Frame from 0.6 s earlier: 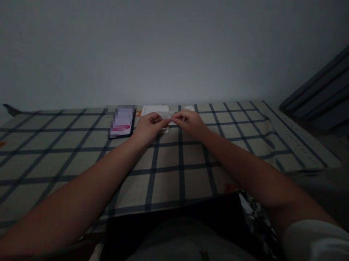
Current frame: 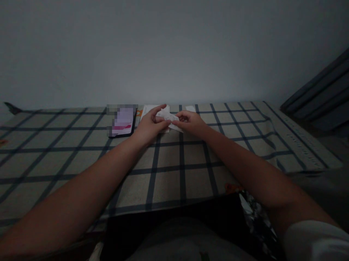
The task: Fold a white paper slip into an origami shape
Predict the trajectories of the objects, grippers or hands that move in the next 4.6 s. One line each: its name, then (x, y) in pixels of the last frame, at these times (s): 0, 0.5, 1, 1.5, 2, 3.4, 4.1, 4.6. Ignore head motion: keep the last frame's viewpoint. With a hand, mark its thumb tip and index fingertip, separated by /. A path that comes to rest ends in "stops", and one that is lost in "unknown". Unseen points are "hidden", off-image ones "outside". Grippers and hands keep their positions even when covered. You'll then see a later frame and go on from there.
left hand: (173, 123)/(167, 106) (174, 119)/(169, 121) (175, 120)/(172, 122) (173, 120)/(170, 121) (174, 121)/(168, 124) (176, 126)/(171, 130) (178, 126)/(172, 129) (177, 124)/(172, 132)
right hand: (172, 123)/(174, 121) (173, 120)/(175, 121) (174, 122)/(175, 123) (174, 119)/(178, 123) (172, 123)/(177, 126) (174, 120)/(178, 122) (174, 118)/(178, 121) (175, 116)/(180, 120)

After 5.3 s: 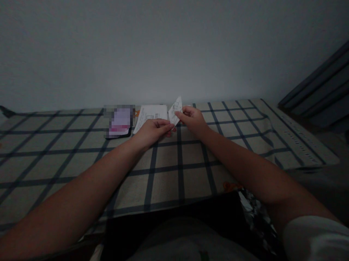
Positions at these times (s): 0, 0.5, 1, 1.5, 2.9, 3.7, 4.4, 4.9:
folded white origami paper: (175, 112) (175, 111) (176, 112) (175, 112) (170, 118) (171, 121) stops
left hand: (176, 126)/(174, 129) (175, 125)/(175, 128) (176, 127)/(175, 130) (175, 125)/(175, 129) (170, 121)/(165, 128) (170, 123)/(167, 128) (171, 122)/(169, 125) (170, 121)/(169, 125)
right hand: (174, 112)/(180, 118) (174, 110)/(180, 116) (175, 110)/(180, 115) (174, 111)/(181, 117) (171, 119)/(174, 124) (171, 122)/(174, 126) stops

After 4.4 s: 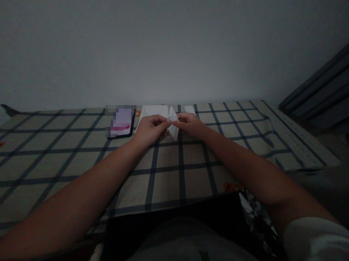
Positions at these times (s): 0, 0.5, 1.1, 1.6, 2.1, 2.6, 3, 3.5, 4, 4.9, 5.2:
folded white origami paper: (173, 122) (172, 122) (170, 118) (167, 116) stops
left hand: (173, 123)/(170, 125) (171, 121)/(170, 125) (173, 121)/(167, 123) (173, 117)/(168, 121) (173, 118)/(166, 118) (170, 119)/(170, 116) (171, 119)/(169, 119) (169, 120)/(168, 120) (173, 120)/(171, 119) (170, 120)/(167, 109) (170, 119)/(167, 108)
right hand: (172, 123)/(173, 125) (171, 123)/(175, 125) (170, 124)/(177, 128) (169, 125)/(176, 129) (172, 119)/(175, 119) (171, 125)/(173, 125) (171, 124)/(174, 126) (172, 122)/(173, 124) (172, 120)/(172, 120) stops

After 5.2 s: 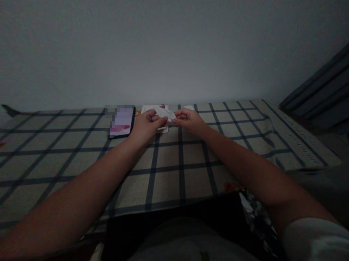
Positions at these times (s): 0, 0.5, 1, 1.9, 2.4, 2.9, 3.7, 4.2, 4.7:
left hand: (169, 119)/(167, 108) (171, 118)/(166, 122) (168, 119)/(164, 124) (168, 113)/(164, 121) (167, 115)/(163, 122) (166, 114)/(162, 122) (168, 118)/(166, 125) (169, 115)/(168, 124) (171, 121)/(166, 127)
right hand: (171, 122)/(173, 118) (171, 120)/(173, 113) (170, 125)/(173, 130) (169, 122)/(174, 127) (170, 126)/(172, 129) (170, 123)/(172, 127) (171, 122)/(174, 124) (171, 121)/(175, 124) (172, 119)/(176, 122)

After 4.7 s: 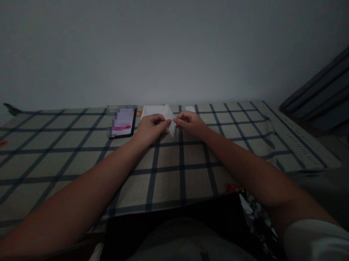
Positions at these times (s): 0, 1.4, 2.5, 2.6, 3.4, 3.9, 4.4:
right hand: (173, 119)/(177, 123) (173, 126)/(171, 124) (173, 121)/(176, 113) (173, 121)/(175, 114) (172, 122)/(176, 122) stops

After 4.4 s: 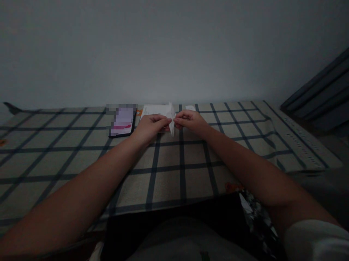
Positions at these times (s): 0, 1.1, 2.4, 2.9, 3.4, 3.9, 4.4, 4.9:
folded white origami paper: (171, 117) (168, 115) (165, 113) (164, 112) (160, 108) (160, 109) (162, 110) (162, 111)
left hand: (173, 120)/(170, 123) (171, 118)/(167, 122) (172, 117)/(164, 119) (170, 116)/(164, 119) (167, 112)/(160, 116) (167, 113)/(159, 116) (169, 114)/(161, 117) (173, 119)/(167, 124)
right hand: (172, 120)/(175, 121) (170, 123)/(171, 128) stops

